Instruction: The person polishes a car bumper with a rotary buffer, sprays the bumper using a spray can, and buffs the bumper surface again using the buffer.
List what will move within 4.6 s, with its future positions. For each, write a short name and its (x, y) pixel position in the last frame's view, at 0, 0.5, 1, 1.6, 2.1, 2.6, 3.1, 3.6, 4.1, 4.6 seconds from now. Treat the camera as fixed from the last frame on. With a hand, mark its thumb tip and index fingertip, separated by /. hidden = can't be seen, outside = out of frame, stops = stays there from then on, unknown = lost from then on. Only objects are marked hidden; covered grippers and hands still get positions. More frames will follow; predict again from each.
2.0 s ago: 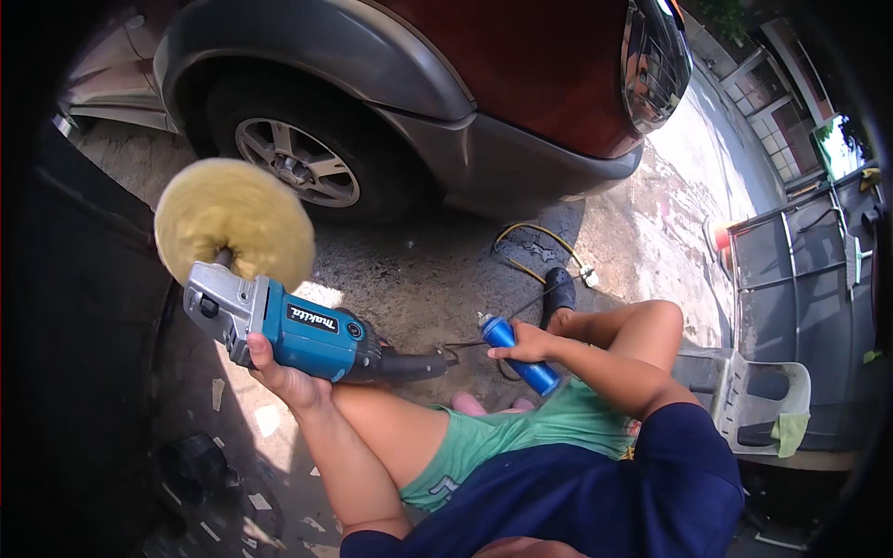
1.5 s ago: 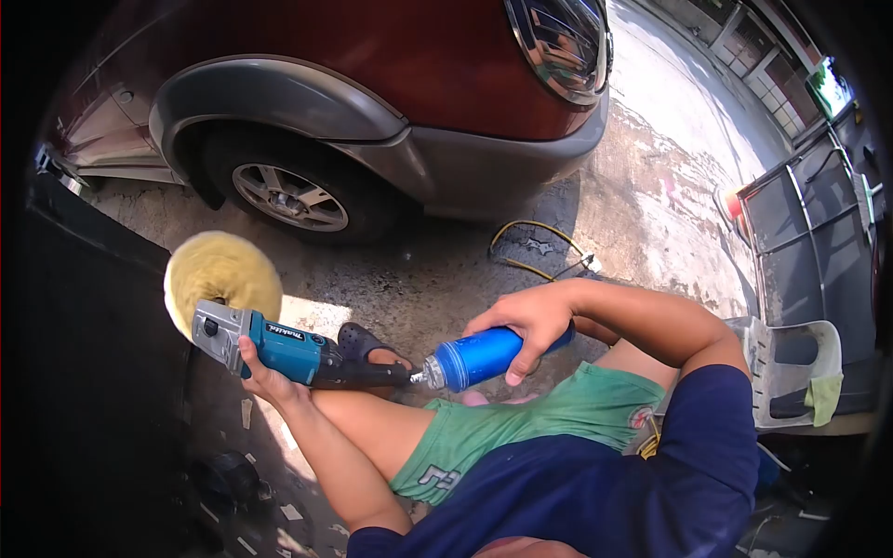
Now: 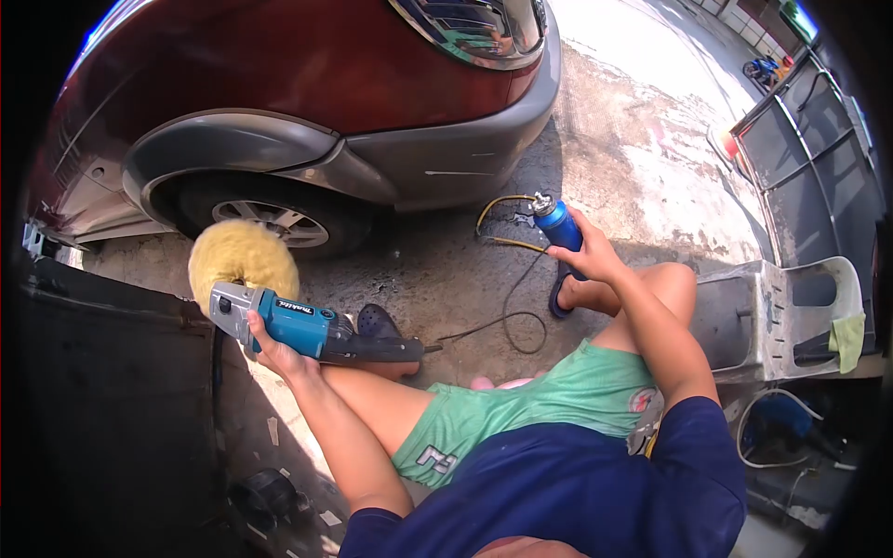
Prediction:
teal rotary buffer with wool pad: (276, 318) (278, 320) (278, 320) (276, 328) (275, 310) (296, 312) (294, 297) (292, 301) (278, 350) (275, 336)
blue spray can: (561, 230) (463, 268) (547, 229) (516, 226) (547, 275) (550, 199) (594, 88) (604, 91) (452, 274) (351, 270)
left hand: (248, 314)/(261, 300) (252, 311)/(266, 300) (250, 315)/(266, 301) (246, 320)/(262, 307) (244, 321)/(260, 290) (267, 333)/(279, 291) (260, 312)/(275, 277) (259, 316)/(275, 281) (250, 395)/(261, 325) (241, 373)/(260, 313)
right hand: (550, 253)/(562, 205) (439, 272)/(446, 263) (538, 253)/(546, 206) (497, 212)/(513, 209) (546, 293)/(538, 253) (575, 227)/(573, 189) (606, 111)/(588, 86) (598, 105)/(600, 79) (437, 283)/(434, 250) (351, 276)/(342, 251)

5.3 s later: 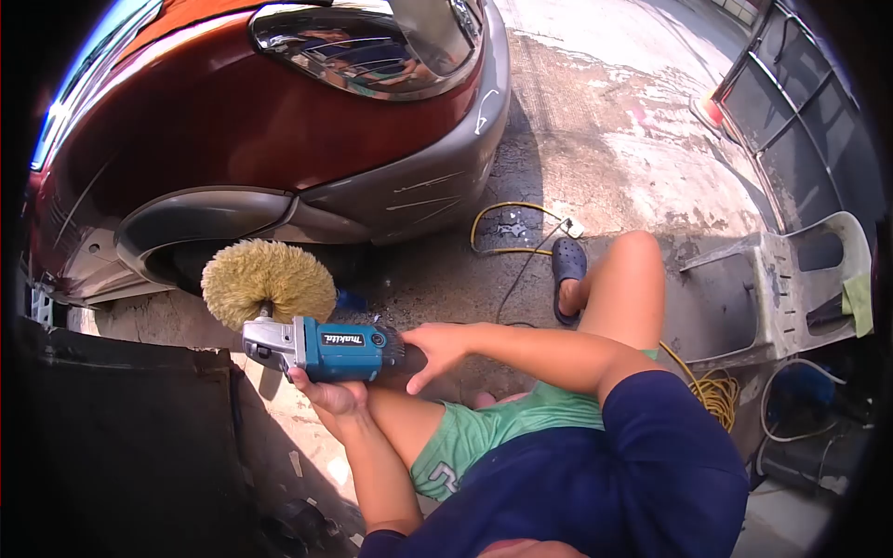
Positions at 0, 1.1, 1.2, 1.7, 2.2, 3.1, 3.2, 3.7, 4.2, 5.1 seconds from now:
teal rotary buffer with wool pad: (318, 347) (278, 370) (275, 368) (306, 352) (496, 304) (585, 151) (579, 169) (541, 293) (471, 249) (524, 210)
black power cord: (513, 286) (648, 288) (654, 280) (600, 277) (574, 174) stops
small pink stool: (500, 400) hidden hidden hidden hidden (591, 317) (590, 316) (577, 328) stops
yellow extension cord: (513, 205) (537, 202) (550, 188) (641, 158) (622, 151) stops
left hand: (288, 376)/(292, 330) (261, 415)/(266, 336) (259, 412)/(270, 334) (272, 392)/(286, 326) (488, 356)/(488, 289) (585, 336)/(593, 331) (585, 331)/(596, 324) (465, 318)/(494, 279) (417, 241)/(434, 243) (470, 213)/(485, 212)
right hand: (413, 391)/(398, 352) (745, 269)/(749, 261) (748, 261)/(752, 251) (666, 252)/(655, 232) (527, 368)/(509, 294) (618, 195)/(589, 152) (621, 208)/(587, 164) (595, 294)/(552, 253) (537, 260)/(507, 220) (590, 198)/(559, 167)

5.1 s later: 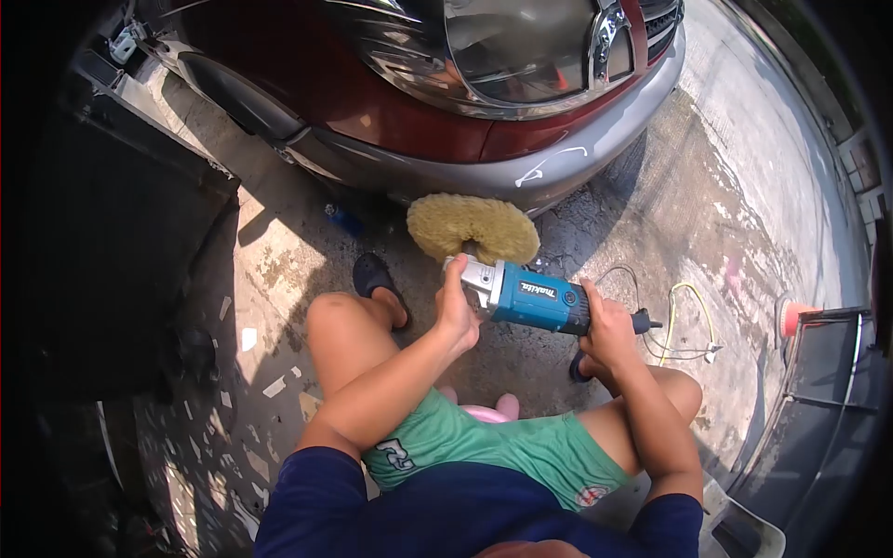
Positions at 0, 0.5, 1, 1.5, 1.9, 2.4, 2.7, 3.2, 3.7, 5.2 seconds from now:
teal rotary buffer with wool pad: (513, 290) (496, 284) (556, 278) (538, 284) (437, 266) (468, 274) (517, 280) (560, 280) (443, 271) (375, 249)
left hand: (454, 254)/(480, 258) (456, 255)/(477, 264) (521, 249)/(538, 266) (506, 257)/(521, 272) (402, 237)/(418, 250) (432, 252)/(456, 256) (480, 263)/(504, 265) (524, 256)/(543, 265) (406, 243)/(420, 251) (335, 219)/(332, 226)
right hand: (590, 331)/(587, 278) (569, 308)/(558, 269) (624, 303)/(614, 264) (600, 306)/(595, 269) (507, 299)/(504, 261) (537, 292)/(530, 257) (584, 284)/(576, 261) (626, 291)/(617, 265) (515, 301)/(510, 261) (450, 278)/(438, 232)

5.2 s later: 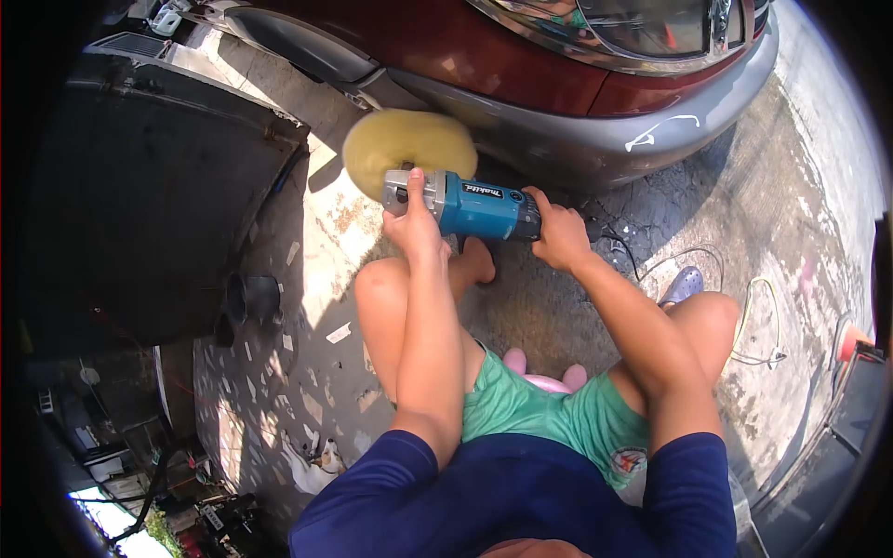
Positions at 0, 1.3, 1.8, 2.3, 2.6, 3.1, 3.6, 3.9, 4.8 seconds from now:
teal rotary buffer with wool pad: (458, 202) (498, 222) (516, 222) (500, 230) (498, 240) (512, 237) (523, 232) (508, 224) (499, 227)
left hand: (414, 169)/(410, 176) (511, 206)/(436, 208) (525, 202)/(451, 212) (482, 206)/(457, 212) (453, 219)/(472, 201) (478, 211)/(487, 205) (501, 204)/(490, 216) (485, 196)/(476, 208) (471, 201)/(464, 205)
right hand: (537, 240)/(528, 188) (536, 265)/(537, 224) (559, 263)/(560, 224) (573, 288)/(579, 233) (564, 325)/(576, 254) (574, 313)/(573, 248) (574, 292)/(577, 234) (567, 285)/(569, 227) (563, 295)/(564, 232)

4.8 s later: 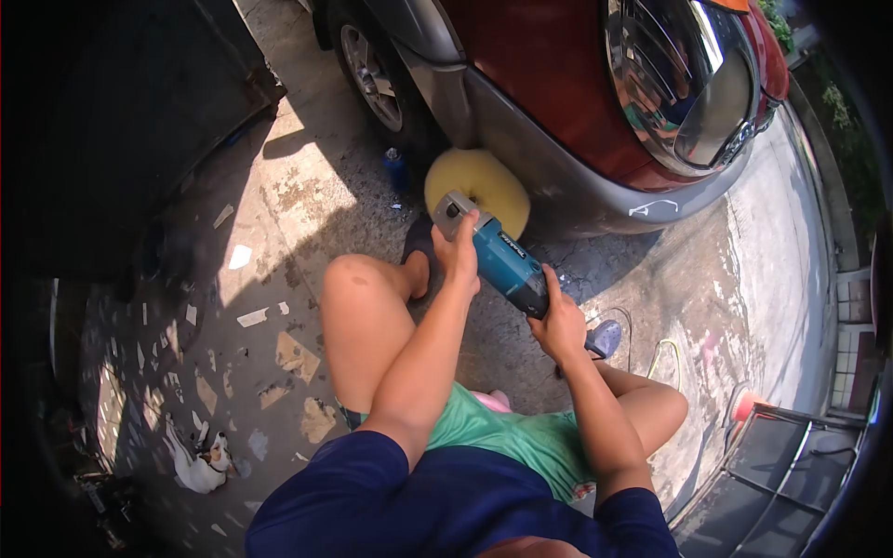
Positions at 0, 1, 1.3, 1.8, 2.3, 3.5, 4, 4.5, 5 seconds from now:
teal rotary buffer with wool pad: (488, 246) (471, 224) (462, 222) (477, 237) (494, 233) (493, 236) (489, 245) (497, 253) (476, 228)
left hand: (473, 214)/(452, 217) (432, 187)/(477, 190) (418, 169)/(470, 169) (446, 208)/(478, 213) (451, 190)/(484, 190) (452, 195)/(486, 197) (459, 214)/(489, 221) (471, 225)/(475, 227) (430, 178)/(468, 176)
right hand: (531, 319)/(548, 264) (506, 374)/(511, 296) (499, 373)/(500, 304) (513, 341)/(512, 276) (533, 365)/(554, 299) (535, 363)/(555, 296) (528, 345)/(541, 283) (544, 343)/(559, 288) (520, 382)/(552, 300)

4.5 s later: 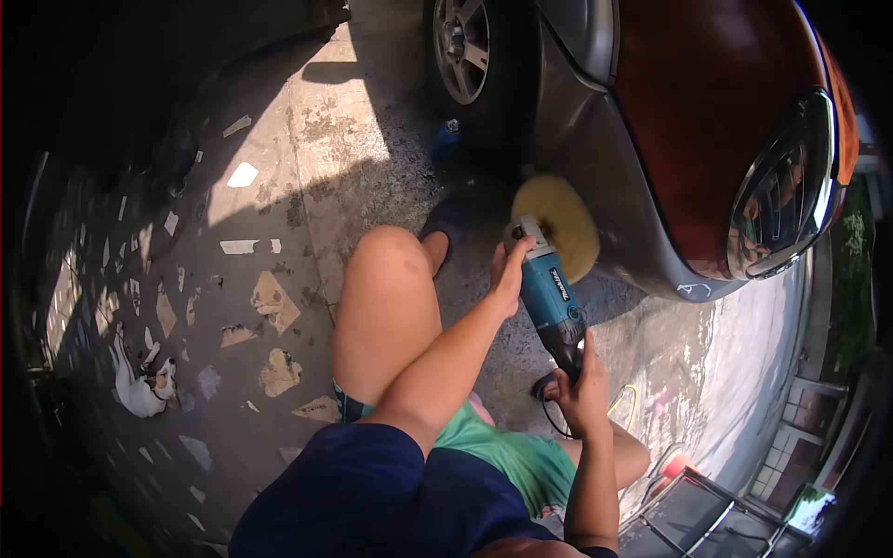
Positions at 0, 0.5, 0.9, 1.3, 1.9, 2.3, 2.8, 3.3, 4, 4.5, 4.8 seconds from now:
teal rotary buffer with wool pad: (544, 276) (581, 271) (568, 253) (557, 261) (544, 270) (527, 258) (536, 280) (588, 318) (562, 314) (548, 302) (543, 295)
left hand: (528, 238)/(524, 238) (560, 203)/(576, 206) (541, 170)/(573, 191) (541, 197)/(558, 211) (530, 218)/(536, 228) (517, 218)/(508, 224) (541, 250)/(509, 241) (595, 299)/(563, 260) (581, 292)/(548, 273) (560, 275)/(534, 269) (554, 268)/(531, 267)
right hand: (560, 376)/(594, 331) (564, 425)/(628, 366) (549, 419)/(616, 353) (539, 416)/(601, 353) (543, 394)/(589, 332) (538, 357)/(570, 304) (550, 361)/(577, 322) (581, 395)/(625, 364) (574, 380)/(603, 353) (573, 365)/(594, 334) (559, 363)/(590, 328)

